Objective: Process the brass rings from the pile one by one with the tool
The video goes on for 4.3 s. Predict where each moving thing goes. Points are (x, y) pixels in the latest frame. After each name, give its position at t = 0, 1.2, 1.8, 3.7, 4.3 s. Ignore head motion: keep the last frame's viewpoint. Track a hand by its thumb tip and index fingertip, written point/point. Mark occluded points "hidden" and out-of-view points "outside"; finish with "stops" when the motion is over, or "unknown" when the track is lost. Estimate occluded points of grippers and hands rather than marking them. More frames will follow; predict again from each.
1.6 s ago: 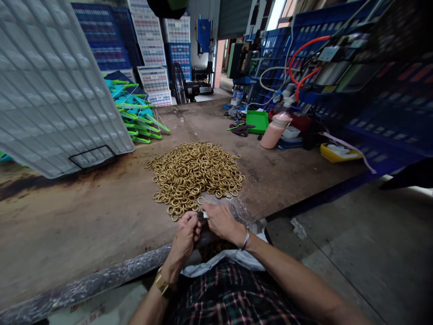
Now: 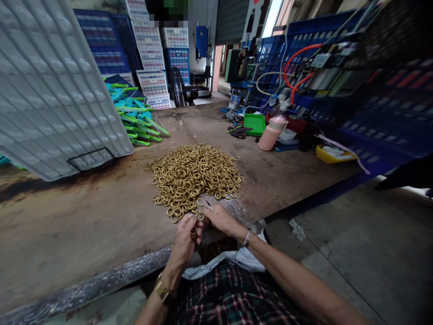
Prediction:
small metal cutting tool with white wrap: (209, 207) (207, 213) (209, 211) (244, 260) (231, 192)
small bunch of brass rings: (198, 219) (196, 230) (195, 229) hidden hidden
left hand: (197, 216)/(196, 221) (199, 219)/(198, 218) (199, 220)/(196, 221) (231, 252)/(231, 252) (189, 222)/(183, 215)
right hand: (203, 209)/(205, 219) (199, 215)/(198, 219) (207, 213)/(203, 215) (237, 259)/(228, 261) (232, 193)/(229, 185)

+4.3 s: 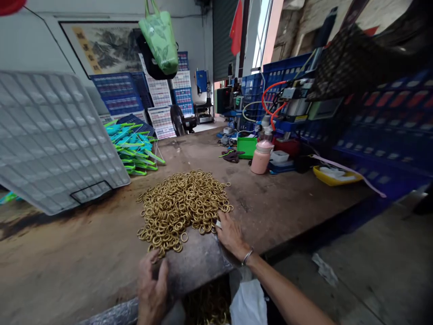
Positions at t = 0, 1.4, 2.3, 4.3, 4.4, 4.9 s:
small metal cutting tool with white wrap: (219, 224) (222, 200) (199, 178) (225, 227) (226, 225) (217, 257)
pile of brass rings: (184, 206) (184, 212) (186, 205) (182, 215) stops
left hand: (166, 263)/(161, 253) (147, 193)/(145, 192) (152, 190)/(156, 193) unknown
right hand: (219, 225)/(216, 216) (223, 200)/(215, 200) (198, 178)/(195, 181) (221, 226)/(223, 223) (222, 226)/(223, 223) (208, 253)/(204, 253)

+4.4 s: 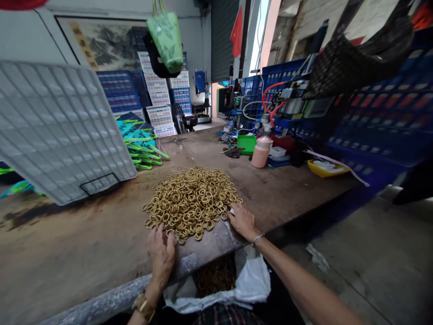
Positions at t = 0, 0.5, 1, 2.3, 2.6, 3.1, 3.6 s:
small metal cutting tool with white wrap: (231, 211) (227, 234) (222, 241) (213, 260) (212, 259) (212, 260) (227, 216)
single brass ring: hidden (216, 234) (210, 244) (208, 258) (208, 256) (208, 257) (208, 260)
left hand: (171, 233)/(165, 224) (208, 243)/(207, 239) (207, 250)/(208, 255) (205, 253)/(207, 262) (207, 254)/(207, 264) (209, 260)/(209, 272) (210, 256)/(211, 258)
right hand: (228, 212)/(229, 209) (219, 231)/(215, 232) (213, 238)/(210, 243) (215, 263)/(210, 265) (216, 262)/(209, 260) (218, 263)/(212, 259) (225, 218)/(227, 213)

